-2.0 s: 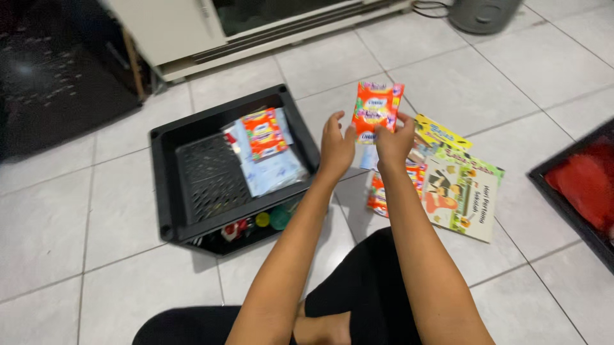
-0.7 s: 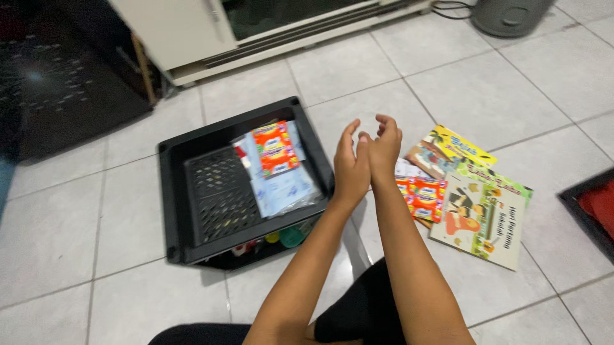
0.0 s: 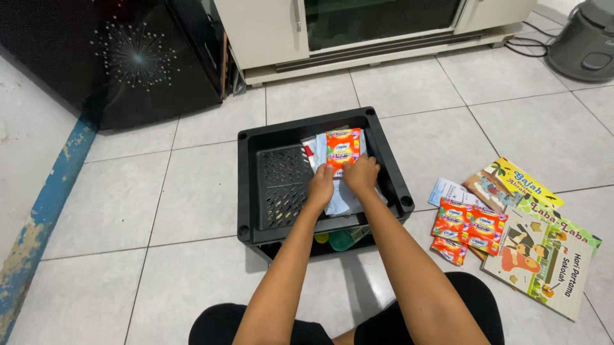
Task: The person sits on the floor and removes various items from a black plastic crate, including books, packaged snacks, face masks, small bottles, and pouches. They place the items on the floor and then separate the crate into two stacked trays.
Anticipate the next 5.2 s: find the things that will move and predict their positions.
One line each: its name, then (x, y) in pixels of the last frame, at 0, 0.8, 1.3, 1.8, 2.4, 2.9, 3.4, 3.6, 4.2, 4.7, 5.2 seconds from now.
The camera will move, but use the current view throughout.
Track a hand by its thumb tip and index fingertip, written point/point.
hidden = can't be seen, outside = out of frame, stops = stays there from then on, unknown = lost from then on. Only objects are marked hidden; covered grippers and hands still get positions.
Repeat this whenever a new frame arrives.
orange packet: (343, 150) (498, 200) (474, 232) (488, 227) stops
light blue packet: (342, 198) (342, 198) (342, 198) (342, 198) (338, 191) (480, 196) (469, 238) (464, 241) (472, 242) stops
light blue packet: (322, 146) (322, 146) (322, 146) (322, 146) (322, 146) (322, 146) (322, 146) (322, 146) (322, 146) (338, 145) (330, 151)
left hand: (328, 168)/(326, 166) (484, 203)/(485, 192) (467, 220)/(464, 207) (341, 164)/(334, 149) (316, 177)/(310, 169) (455, 199)/(454, 183) (447, 228)/(443, 224) (451, 221)/(447, 214) (327, 156)/(323, 150) (321, 167)/(318, 162) (325, 152)/(326, 147)
right hand: (345, 165)/(360, 161) (494, 217)/(500, 216) (480, 233)/(488, 240) (360, 164)/(370, 152) (348, 178)/(357, 174) (483, 200)/(491, 191) (474, 243)/(482, 242) (482, 227)/(499, 227) (339, 161)/(343, 141) (342, 167)/(338, 156) (346, 165)/(340, 156)

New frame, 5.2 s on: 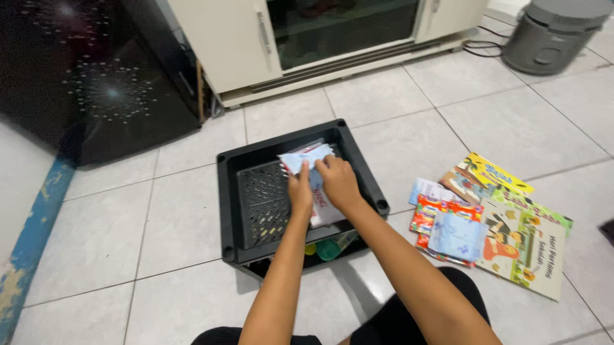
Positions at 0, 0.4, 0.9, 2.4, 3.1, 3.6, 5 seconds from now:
light blue packet: (308, 162) (423, 150) (458, 225) (465, 232) stops
light blue packet: hidden (321, 164) (321, 164) (313, 162) (436, 142) (462, 199) (457, 205)
red and white pack of plastic bags: (321, 204) (321, 204) (321, 204) (321, 204) (321, 204) (321, 204) (310, 176)
left hand: (304, 163)/(305, 158) (413, 163)/(408, 158) (440, 221)/(427, 215) (305, 176)/(306, 175) (403, 154)/(399, 142) (439, 192)/(434, 187) (305, 187)/(291, 183)
right hand: (325, 174)/(318, 166) (431, 169)/(449, 150) (468, 231)/(474, 224) (316, 175)/(333, 167) (435, 156)/(450, 147) (467, 207)/(475, 200) (315, 195)/(336, 172)

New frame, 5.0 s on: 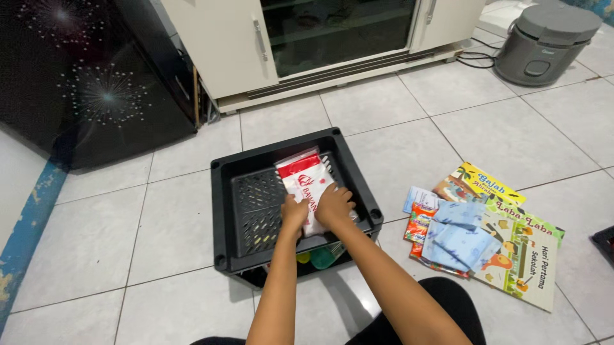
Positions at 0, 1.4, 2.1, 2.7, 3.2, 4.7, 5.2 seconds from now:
red and white pack of plastic bags: (311, 189) (410, 211) (413, 222) stops
jar with green lid: (322, 257) (322, 257) (322, 257) (322, 257) (314, 250) (195, 312) (194, 305)
left hand: (306, 200)/(293, 195) (399, 222)/(399, 209) (392, 223)/(404, 212) (297, 251)/(295, 241) (288, 236)/(286, 227) (192, 308)/(197, 305) (223, 269)/(221, 262)
right hand: (317, 208)/(338, 185) (425, 212)/(432, 207) (395, 196)/(402, 188) (322, 231)/(322, 229) (327, 259)/(320, 240) (204, 310)/(203, 278) (269, 267)/(268, 254)

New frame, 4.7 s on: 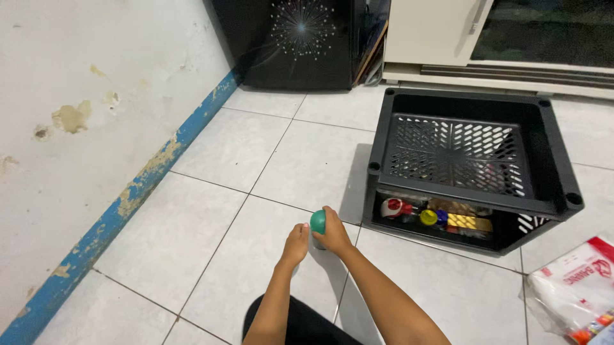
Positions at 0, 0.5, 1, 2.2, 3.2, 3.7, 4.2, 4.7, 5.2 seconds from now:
jar with green lid: (319, 224) (322, 211) stops
red and white plug-in device: (394, 207) (394, 207) (389, 205) (312, 233) (292, 230) stops
small bottle with yellow cap: (429, 218) (429, 218) (429, 218) (429, 218) (429, 218) (425, 212) (341, 243) (317, 237) (319, 232)
left hand: (306, 225)/(307, 227) (354, 203)/(354, 196) (369, 221)/(371, 211) (311, 251)/(308, 231) (365, 224)/(369, 213) (398, 233)/(401, 225) (324, 216)/(326, 205) (309, 227)/(314, 204) (388, 231)/(398, 221)
right hand: (314, 233)/(325, 206) (387, 230)/(392, 218) (384, 217)/(400, 204) (330, 216)/(330, 207) (401, 219)/(409, 212) (418, 219)/(424, 200) (341, 253)/(339, 238) (315, 239)/(311, 226) (429, 225)/(438, 208)

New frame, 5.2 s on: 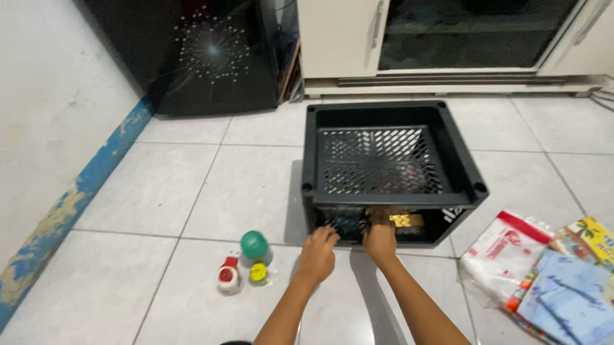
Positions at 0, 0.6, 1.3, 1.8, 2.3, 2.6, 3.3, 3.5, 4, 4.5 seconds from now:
small bottle with dark blue cap: (366, 229) (359, 234) (267, 288) (268, 285) stops
small light blue bottle: hidden hidden hidden (347, 220) (348, 222) (335, 234) (242, 286) (244, 289) (249, 297) (249, 297)
small gold box: (406, 220) (406, 220) (406, 220) (406, 220) (406, 220) (406, 220) (406, 220) (406, 220) (397, 217) (386, 221)
left hand: (328, 250)/(337, 238) (336, 244)/(340, 239) (256, 265)/(261, 254) (285, 261)/(290, 251) (294, 260)/(300, 252) (307, 241)/(306, 243) (245, 289)/(236, 283) (270, 276)/(256, 256) (365, 242)/(364, 230) (378, 237)/(375, 229)
right hand: (367, 232)/(373, 214) (355, 240)/(357, 224) (267, 292)/(264, 282) (341, 246)/(339, 234) (344, 231)/(346, 220) (339, 242)/(339, 232) (288, 285)/(279, 259) (320, 269)/(315, 248) (401, 223)/(403, 216) (380, 229)/(392, 211)

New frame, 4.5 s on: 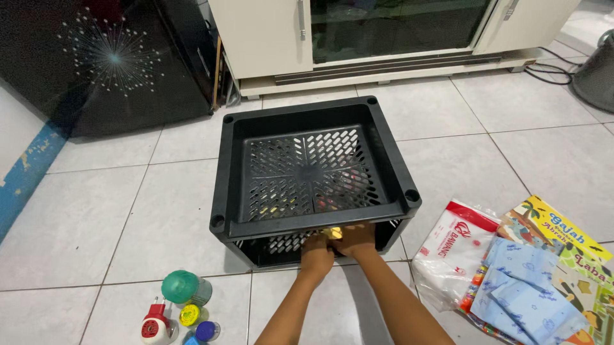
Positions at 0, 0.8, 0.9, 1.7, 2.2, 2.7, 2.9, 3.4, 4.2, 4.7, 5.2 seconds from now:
small gold box: (333, 233) (344, 249) (338, 252) (221, 340) (200, 344) (187, 344) stops
small bottle with pink cap: hidden hidden hidden hidden hidden hidden hidden (335, 248) (220, 341) outside outside
left hand: (329, 249)/(326, 240) (335, 259)/(321, 229) (339, 269)/(329, 235) (223, 304)/(217, 293) (206, 337)/(197, 326) (231, 335)/(226, 313) (297, 282)/(301, 263) (320, 260)/(317, 249) (197, 323)/(206, 311) outside/(173, 337) (291, 271)/(292, 251)
right hand: (328, 242)/(341, 219) (344, 235)/(352, 217) (336, 246)/(345, 229) (233, 344)/(227, 309) (214, 331)/(219, 313) (265, 298)/(260, 288) (329, 254)/(327, 241) (330, 253)/(338, 246) (228, 343)/(226, 324) (236, 339)/(230, 320) (325, 263)/(324, 246)

